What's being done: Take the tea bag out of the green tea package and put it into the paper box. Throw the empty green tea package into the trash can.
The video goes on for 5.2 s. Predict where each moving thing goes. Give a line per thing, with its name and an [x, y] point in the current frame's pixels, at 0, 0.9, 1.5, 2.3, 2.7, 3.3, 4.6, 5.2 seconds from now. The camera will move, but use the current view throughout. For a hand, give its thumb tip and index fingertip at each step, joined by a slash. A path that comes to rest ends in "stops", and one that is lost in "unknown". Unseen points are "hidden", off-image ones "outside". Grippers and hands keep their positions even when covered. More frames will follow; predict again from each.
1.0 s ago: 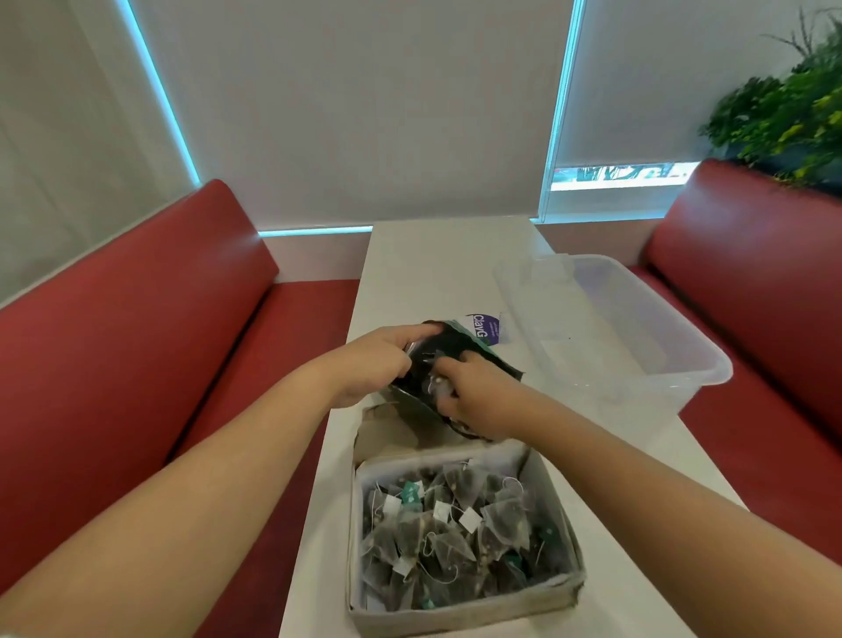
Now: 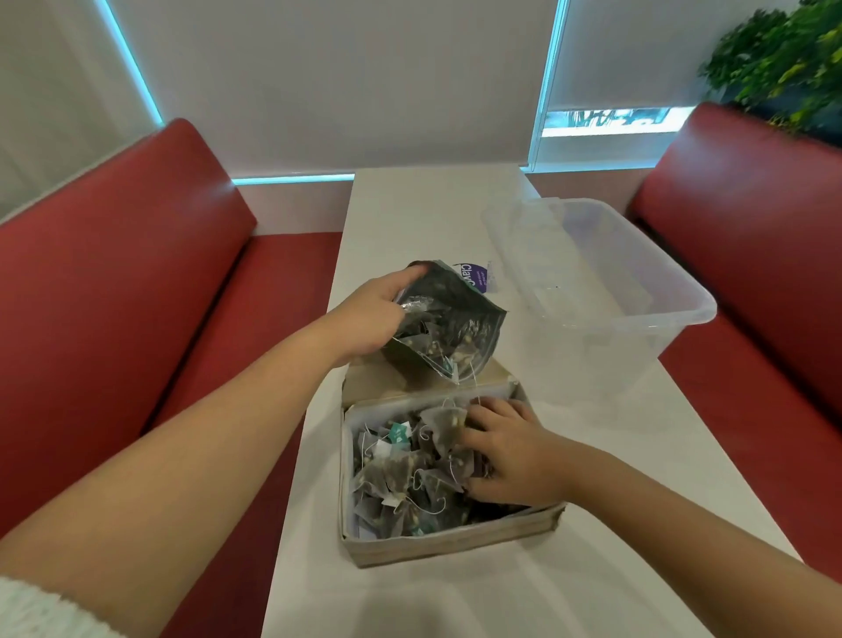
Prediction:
green tea pouch: [447, 322] [457, 311] [448, 303] [444, 305] [450, 326] [444, 320] [397, 272] [360, 206]
bunch of pyramid tea bags: hidden hidden hidden [451, 403] [451, 447] [451, 454] hidden hidden
left hand: [394, 322]/[432, 270] [396, 326]/[450, 281] [392, 321]/[449, 276] [389, 319]/[436, 277] [395, 320]/[439, 275] [397, 319]/[432, 273] [318, 246]/[383, 195] [296, 254]/[304, 216]
right hand: [462, 479]/[440, 436] [403, 352]/[398, 338] [404, 353]/[405, 342] [424, 341]/[413, 330] [465, 432]/[447, 423] [450, 448]/[436, 429] [472, 282]/[464, 269] [491, 131]/[487, 130]

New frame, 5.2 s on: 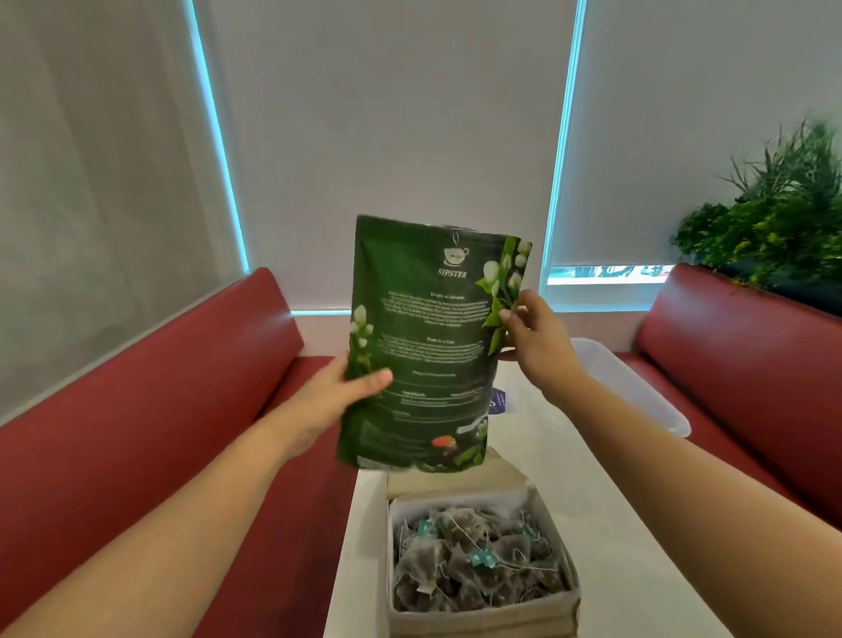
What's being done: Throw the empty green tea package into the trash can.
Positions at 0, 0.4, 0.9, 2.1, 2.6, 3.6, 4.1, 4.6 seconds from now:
green tea pouch: [428, 346] [409, 356] [454, 330] [542, 357] [541, 447] outside outside outside
left hand: [397, 372]/[393, 350] [372, 367]/[380, 358] [453, 452]/[455, 421] [452, 372]/[482, 378] [450, 411]/[451, 376] outside outside outside
right hand: [503, 308]/[501, 306] [473, 418]/[472, 392] [542, 361]/[550, 373] [624, 359]/[605, 348] [617, 394]/[589, 356] outside outside outside

